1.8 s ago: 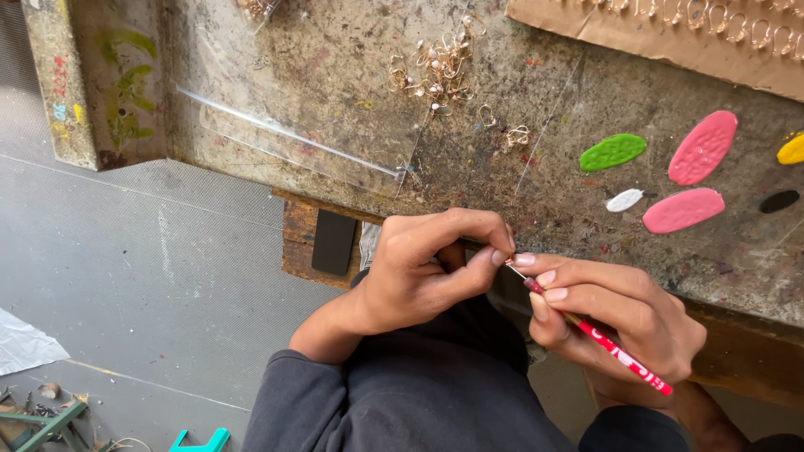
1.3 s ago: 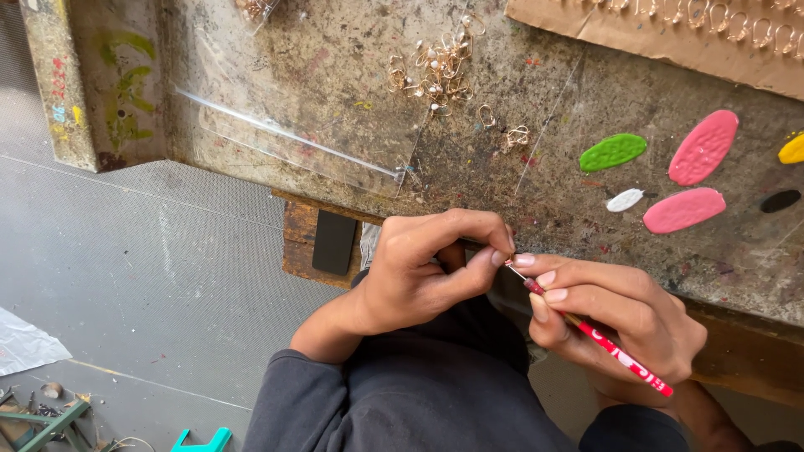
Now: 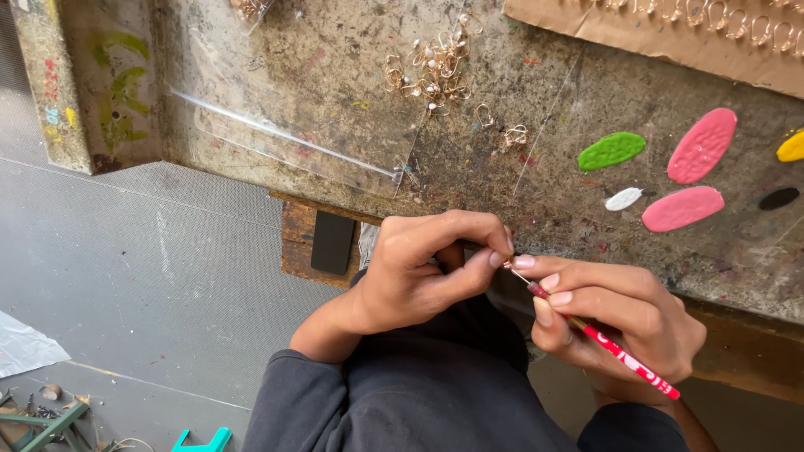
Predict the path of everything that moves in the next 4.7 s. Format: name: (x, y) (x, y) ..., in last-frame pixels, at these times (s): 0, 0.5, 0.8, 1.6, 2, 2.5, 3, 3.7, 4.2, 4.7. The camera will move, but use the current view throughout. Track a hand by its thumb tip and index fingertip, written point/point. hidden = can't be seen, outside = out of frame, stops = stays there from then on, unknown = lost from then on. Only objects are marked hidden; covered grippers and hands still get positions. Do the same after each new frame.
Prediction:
red needle-tipped paint tool: (601, 338) (704, 362) outside outside outside outside outside outside outside (785, 321)
small gold earring: (507, 264) (511, 264) (519, 271) (520, 265) (525, 259) (527, 257) (527, 253) (529, 245) stops
left hand: (496, 253)/(501, 251) (504, 251)/(501, 253) (513, 254)/(505, 261) (511, 248)/(509, 255) (515, 246)/(512, 252) (515, 243)/(513, 248) (515, 239)/(512, 242) (517, 235)/(513, 234) stops
right hand: (537, 304)/(563, 303) (667, 308)/(693, 325) outside outside outside outside outside outside outside (687, 275)/(698, 274)

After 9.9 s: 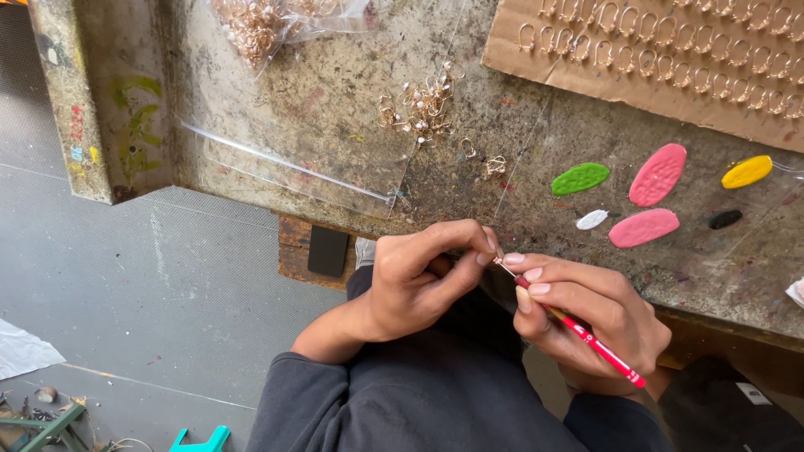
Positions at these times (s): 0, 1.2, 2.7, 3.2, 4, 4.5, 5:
red needle-tipped paint tool: (574, 325) (575, 327) (567, 342) (576, 350) outside outside (609, 321)
right hand: (522, 291)/(535, 293) (523, 292)/(536, 294) (514, 307)/(528, 303) (526, 313)/(545, 314) outside outside (539, 285)/(552, 299)

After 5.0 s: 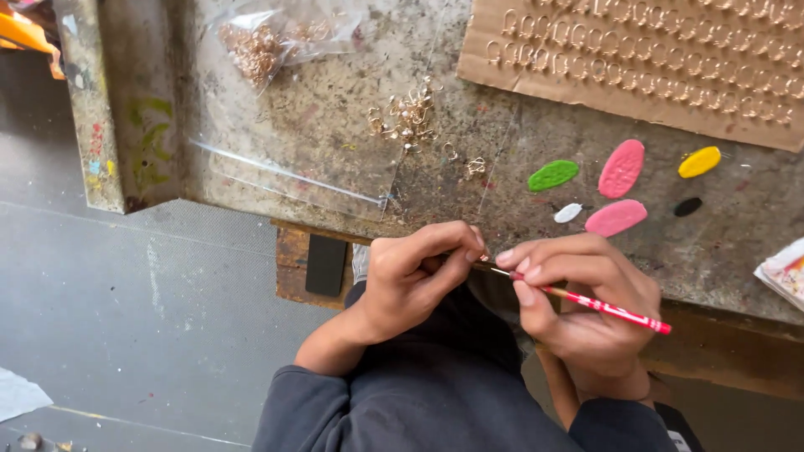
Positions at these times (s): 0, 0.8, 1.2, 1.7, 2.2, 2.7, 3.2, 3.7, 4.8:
red needle-tipped paint tool: (583, 300) (568, 290) (568, 291) (568, 292) (615, 319) outside outside (759, 336) (753, 336)
small gold earring: (484, 257) (481, 258) (481, 259) (481, 260) (482, 260) (484, 262) (499, 278) hidden outside
left hand: (469, 248)/(474, 252) (468, 251)/(472, 251) (468, 250)/(472, 251) (468, 251)/(471, 252) (467, 251)/(472, 256) (470, 253)/(472, 257) (487, 272)/(486, 276) outside outside
right hand: (519, 272)/(531, 284) (506, 260)/(518, 272) (506, 260)/(518, 272) (507, 262)/(518, 272) (566, 281)/(590, 291) outside outside (780, 324)/(767, 322) (777, 319)/(763, 320)

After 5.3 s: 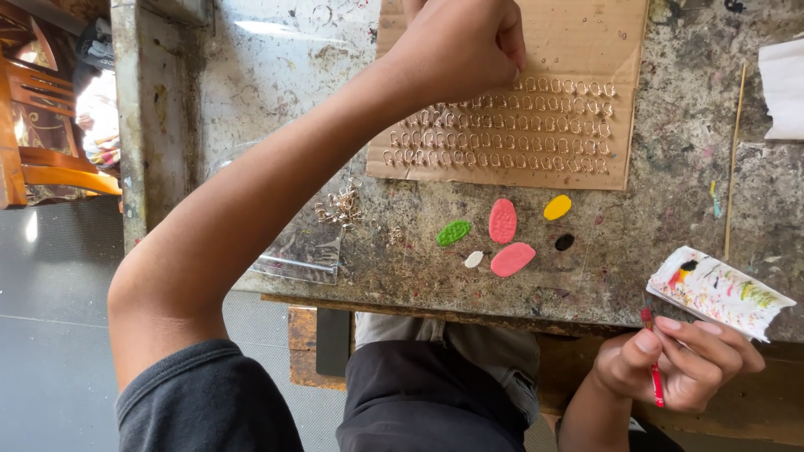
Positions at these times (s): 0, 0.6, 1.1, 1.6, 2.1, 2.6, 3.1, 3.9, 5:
left hand: (494, 66)/(510, 73) (379, 252)/(387, 218) (384, 241)/(392, 221) (390, 239)/(387, 233) (386, 237)/(377, 233) (381, 242)/(369, 245) (391, 257)/(391, 244) (385, 243)/(393, 232) (374, 244)/(373, 225)

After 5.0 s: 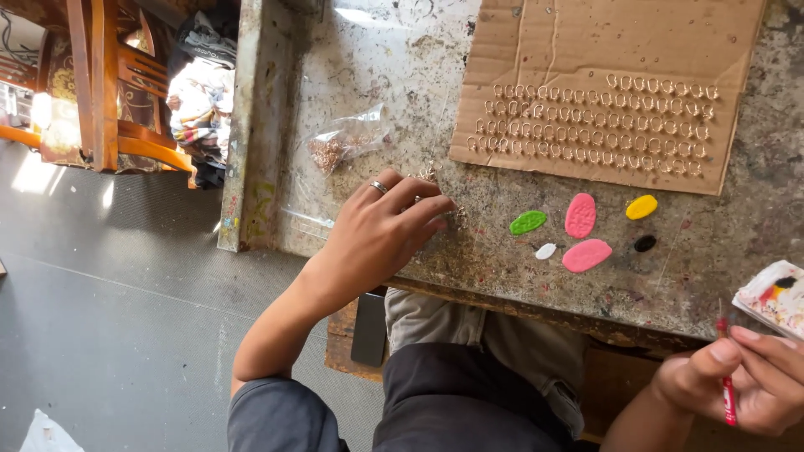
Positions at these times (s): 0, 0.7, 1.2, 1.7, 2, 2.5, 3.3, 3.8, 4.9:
red needle-tipped paint tool: (726, 365) (741, 373) (784, 389) (752, 360) (767, 409) (698, 350) (637, 263) (635, 259) (569, 332)
small gold earring: hidden hidden hidden hidden (462, 268) (476, 272) (495, 299) (494, 297) (490, 293)
left hand: (446, 221)/(447, 202) (444, 208)/(449, 205) (448, 232)/(448, 228) (462, 254)/(465, 251) (462, 259)/(461, 259) (473, 268)/(472, 269) (489, 298)/(485, 296) (489, 295)/(483, 293) (487, 296)/(481, 290)
right hand: (738, 348)/(743, 352) (747, 355)/(767, 363) (779, 355)/(797, 369) (757, 338)/(762, 359) (777, 387)/(788, 395) (675, 312)/(690, 327) (611, 234)/(625, 244) (605, 234)/(621, 241) (523, 310)/(536, 317)

